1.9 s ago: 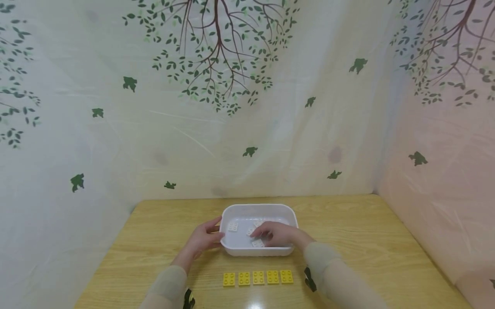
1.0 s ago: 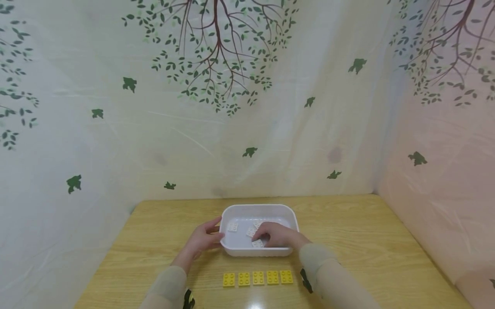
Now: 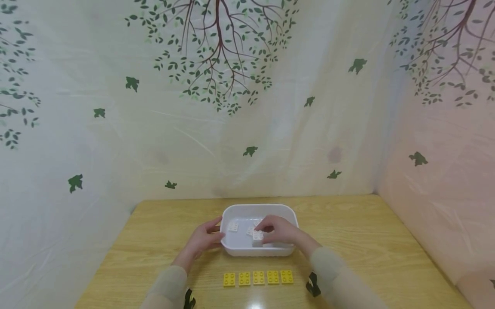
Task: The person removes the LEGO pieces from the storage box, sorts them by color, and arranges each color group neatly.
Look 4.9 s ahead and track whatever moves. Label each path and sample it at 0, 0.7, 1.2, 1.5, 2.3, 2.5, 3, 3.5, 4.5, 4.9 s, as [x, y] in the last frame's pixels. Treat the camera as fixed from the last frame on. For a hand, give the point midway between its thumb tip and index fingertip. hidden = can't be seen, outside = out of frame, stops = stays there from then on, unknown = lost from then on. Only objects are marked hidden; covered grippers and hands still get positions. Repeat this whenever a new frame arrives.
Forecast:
white LEGO brick: [258, 236] [256, 244] [248, 259] [239, 270] [227, 299] stops
right hand: [258, 236] [257, 246] [249, 261] [241, 271] [226, 301] [226, 304] [227, 308] [231, 293] [243, 234] [249, 224]

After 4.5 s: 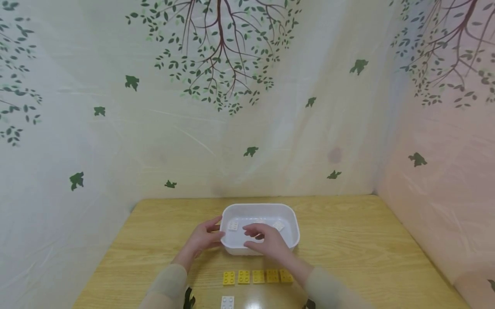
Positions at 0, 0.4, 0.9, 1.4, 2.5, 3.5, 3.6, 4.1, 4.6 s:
white LEGO brick: [252, 231] [252, 231] [252, 231] [251, 230] [252, 233] [253, 232] [254, 236] [256, 261] [252, 291]
right hand: [244, 236] [250, 225] [250, 229] [252, 231] [252, 235] [252, 233] [253, 237] [255, 263] [250, 292]

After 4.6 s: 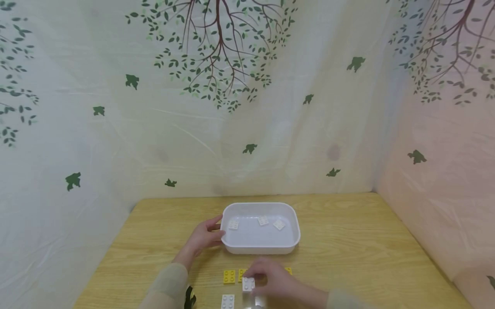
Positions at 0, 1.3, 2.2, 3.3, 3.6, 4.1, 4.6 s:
white LEGO brick: [248, 284] [243, 298] stops
right hand: [247, 285] [238, 300] [243, 277] [236, 220] [234, 216] [233, 215] [234, 220]

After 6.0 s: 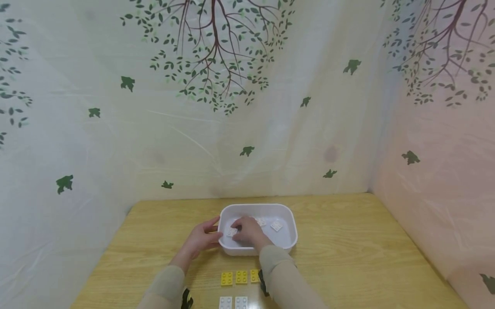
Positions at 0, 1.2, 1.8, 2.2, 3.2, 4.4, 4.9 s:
white LEGO brick: [232, 232] [244, 226] [254, 245] [258, 262] [257, 299] [257, 305] [257, 305]
right hand: [233, 233] [244, 227] [256, 246] [259, 263] [258, 302] [253, 249] [255, 227]

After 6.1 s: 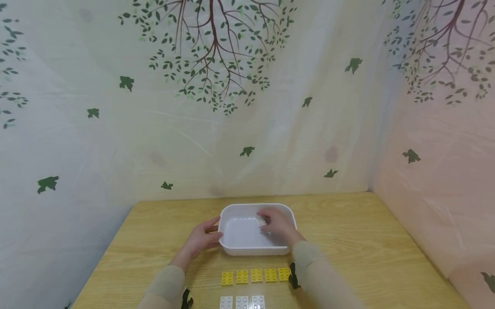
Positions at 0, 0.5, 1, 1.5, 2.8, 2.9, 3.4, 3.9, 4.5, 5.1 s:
white LEGO brick: [261, 221] [262, 227] [261, 236] [260, 234] [269, 246] [271, 252] [274, 281] [274, 296] stops
left hand: [223, 225] [222, 229] [221, 237] [221, 236] [223, 223] stops
right hand: [259, 222] [261, 227] [261, 237] [260, 233] [268, 248] [269, 254] [273, 284] [272, 301] [273, 290] [269, 234]

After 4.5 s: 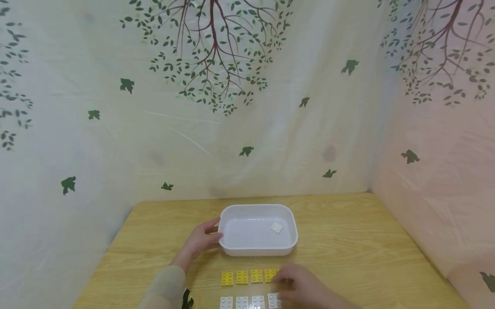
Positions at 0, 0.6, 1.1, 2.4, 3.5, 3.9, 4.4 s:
white LEGO brick: [277, 227] [277, 227] [277, 227] [268, 224] [259, 233] [258, 230] [259, 227]
right hand: [275, 290] [270, 233] [266, 221] [261, 224] [260, 235] [259, 231] [260, 227]

